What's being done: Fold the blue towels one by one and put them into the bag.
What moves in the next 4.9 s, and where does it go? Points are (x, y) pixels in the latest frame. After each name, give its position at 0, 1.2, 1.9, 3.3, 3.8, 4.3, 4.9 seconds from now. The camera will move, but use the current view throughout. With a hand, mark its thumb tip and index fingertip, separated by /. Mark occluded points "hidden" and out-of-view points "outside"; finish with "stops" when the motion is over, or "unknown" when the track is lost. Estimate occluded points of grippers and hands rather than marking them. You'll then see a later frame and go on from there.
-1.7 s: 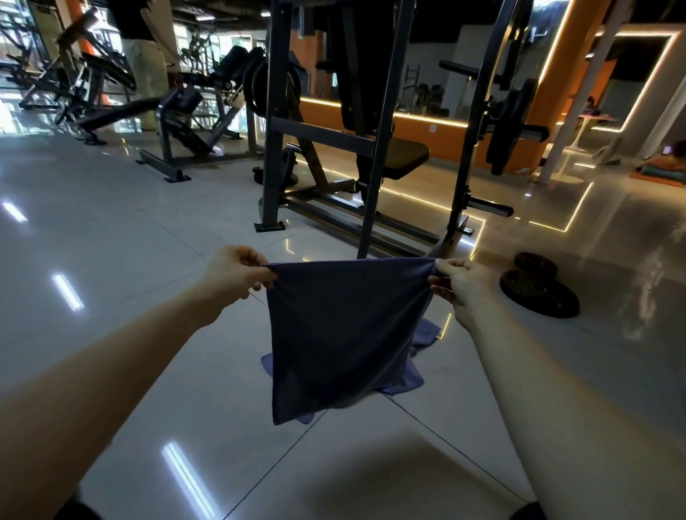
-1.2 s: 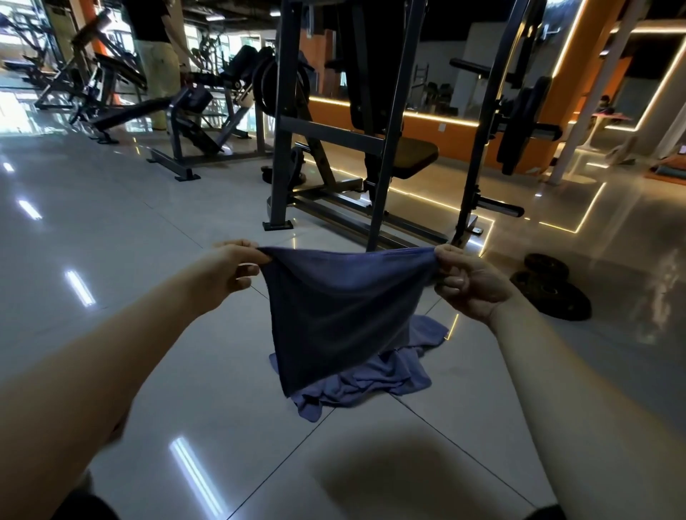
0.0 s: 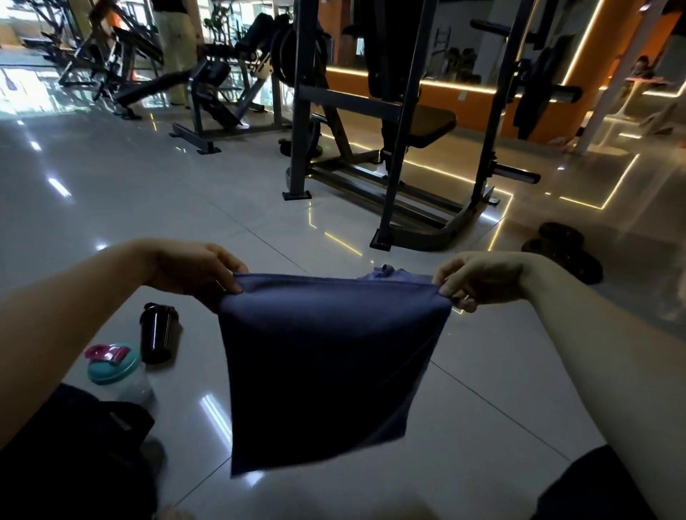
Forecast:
blue towel: (327, 365) (326, 393) (324, 417) (324, 430) (325, 434) (323, 433) (331, 396)
left hand: (235, 294)/(246, 298) (271, 335)/(273, 341) (264, 432)/(263, 430) (312, 424)/(301, 399) (293, 418)/(272, 399) (276, 418)/(272, 411) (294, 395)/(285, 395)
right hand: (443, 295)/(436, 293) (382, 328)/(381, 340) (389, 422)/(386, 423) (323, 422)/(320, 395) (360, 415)/(375, 393) (334, 409)/(329, 380) (325, 356)/(323, 357)

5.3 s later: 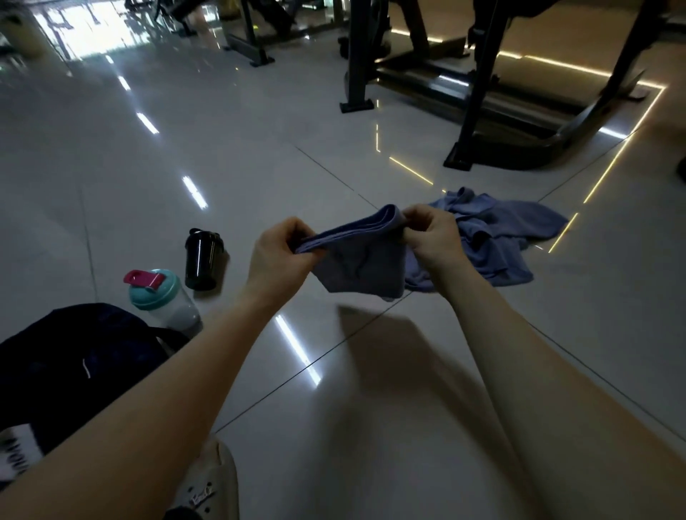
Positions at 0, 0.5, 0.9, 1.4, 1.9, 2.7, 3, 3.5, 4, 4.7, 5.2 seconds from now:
blue towel: (362, 252) (359, 381) (361, 387) (365, 374) (365, 374) (362, 374) (361, 373) (364, 406) (369, 374) (369, 402) (370, 394)
left hand: (319, 253)/(314, 247) (324, 419)/(322, 408) (337, 393)/(331, 390) (330, 375)/(326, 372) (326, 361)/(321, 372) (354, 374)/(340, 342) (340, 357)/(341, 336) (339, 391)/(333, 379) (332, 395)/(337, 385) (340, 405)/(332, 405) (334, 374)/(329, 391)
right hand: (401, 236)/(390, 227) (404, 425)/(410, 413) (409, 407)/(403, 398) (401, 373)/(395, 362) (399, 351)/(406, 361) (376, 381)/(381, 352) (377, 364)/(380, 333) (385, 384)/(387, 369) (403, 389)/(391, 375) (396, 400)/(406, 409) (398, 371)/(408, 381)

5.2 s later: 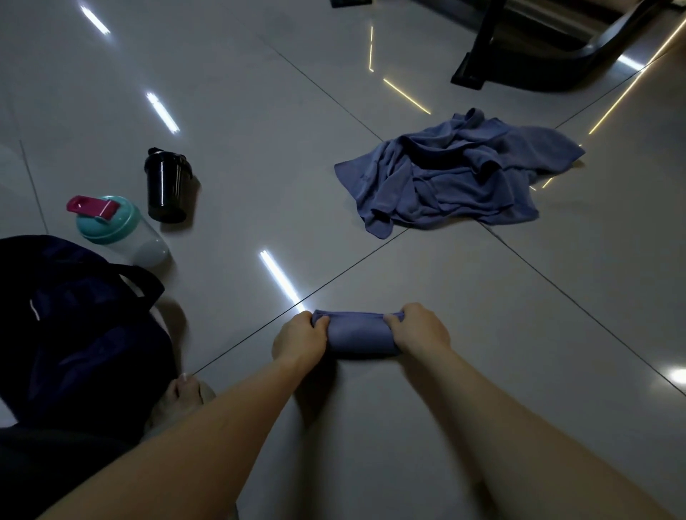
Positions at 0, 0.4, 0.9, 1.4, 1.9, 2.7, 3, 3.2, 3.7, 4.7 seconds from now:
blue towel: (359, 335) (381, 323) (379, 322) (368, 271) (100, 220) hidden hidden hidden outside outside
navy duffel bag: (73, 332) (73, 332) (73, 332) (73, 332) (73, 332) (73, 332) (73, 332) (88, 365) (95, 369) (94, 358)
left hand: (321, 315)/(316, 331) (367, 340)/(363, 319) (369, 361)/(358, 309) (379, 292)/(366, 276) (270, 262)/(291, 238) outside outside/(16, 305) outside outside outside
right hand: (389, 312)/(399, 322) (385, 313)/(406, 316) (383, 310)/(387, 322) (404, 180)/(416, 219) (212, 98)/(232, 130) outside outside outside outside outside

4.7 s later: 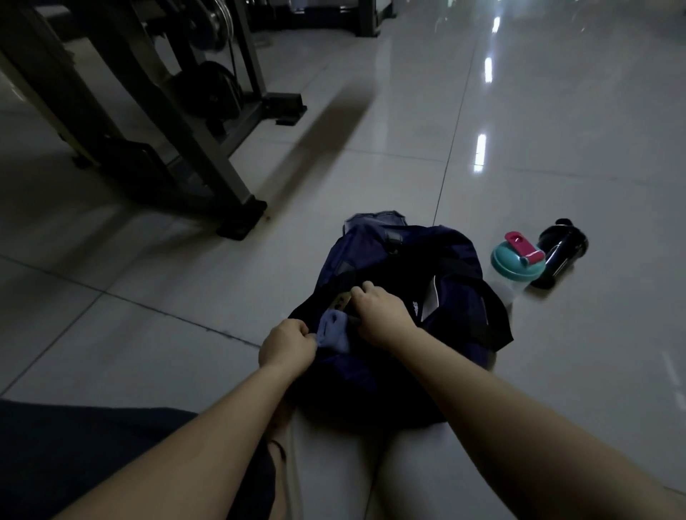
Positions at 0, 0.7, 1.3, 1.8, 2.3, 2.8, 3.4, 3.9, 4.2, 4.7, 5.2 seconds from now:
blue towel: (334, 330) (365, 330) (357, 332) (372, 342) (389, 344) (389, 344) (389, 344) (389, 344) (389, 344) (389, 344) hidden
navy duffel bag: (397, 322) (394, 317) (399, 319) (396, 320) (391, 324) (395, 322) (397, 322) (400, 320) (412, 304) (424, 313) (445, 308)
left hand: (309, 336)/(303, 346) (304, 303)/(303, 319) (320, 302)/(315, 318) (322, 300)/(319, 317) (337, 319)/(327, 304) (360, 332)/(332, 338) (338, 329)/(322, 342) (354, 315)/(339, 320) (360, 287)/(342, 288) (402, 296)/(374, 284) outside
right hand: (355, 318)/(356, 302) (312, 317)/(316, 335) (337, 327)/(334, 334) (329, 348)/(335, 331) (375, 342)/(384, 347) (421, 362)/(436, 359) (429, 373)/(426, 354) (452, 336)/(490, 342) (452, 328)/(487, 325) (483, 337)/(497, 335) outside

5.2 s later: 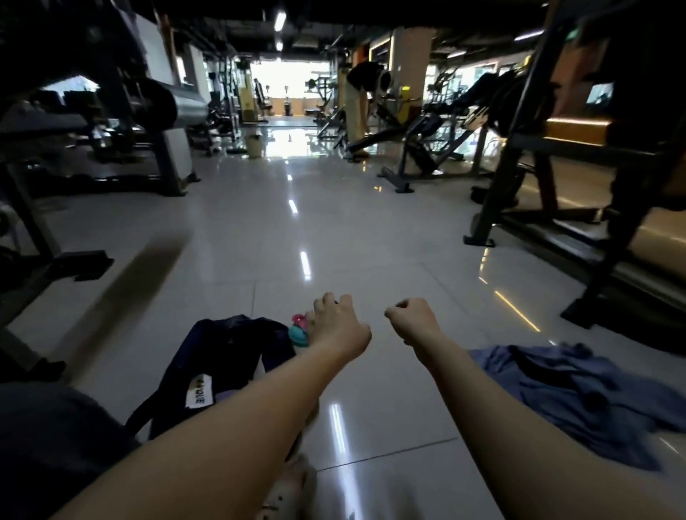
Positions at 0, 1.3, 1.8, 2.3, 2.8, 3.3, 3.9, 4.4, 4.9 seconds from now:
blue towel: (568, 386) (541, 354) (534, 270) (537, 306) (545, 286) (541, 270) (522, 260) (511, 307) (508, 316)
left hand: (362, 321)/(346, 303) (538, 337)/(540, 339) (546, 184)/(553, 183) (536, 263)/(541, 252) (507, 215)/(505, 212) (468, 175)/(470, 178) (440, 88)/(445, 94) (401, 5)/(403, 19) (435, 133)/(433, 137)
right hand: (391, 318)/(395, 318) (535, 358)/(551, 335) (578, 216)/(573, 221) (578, 165)/(566, 176) (657, 189)/(650, 176) outside outside outside outside

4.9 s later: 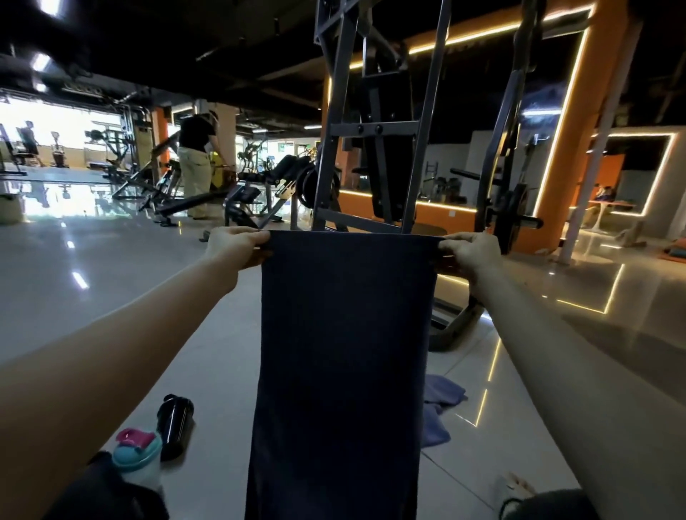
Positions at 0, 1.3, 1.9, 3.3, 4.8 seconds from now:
blue towel: (343, 370) outside outside outside (348, 401)
left hand: (268, 236)/(267, 237) (237, 477)/(240, 479) outside (286, 518)/(290, 512) (268, 363)/(271, 364)
right hand: (440, 246)/(438, 244) (461, 500)/(459, 498) outside outside (418, 354)/(425, 354)

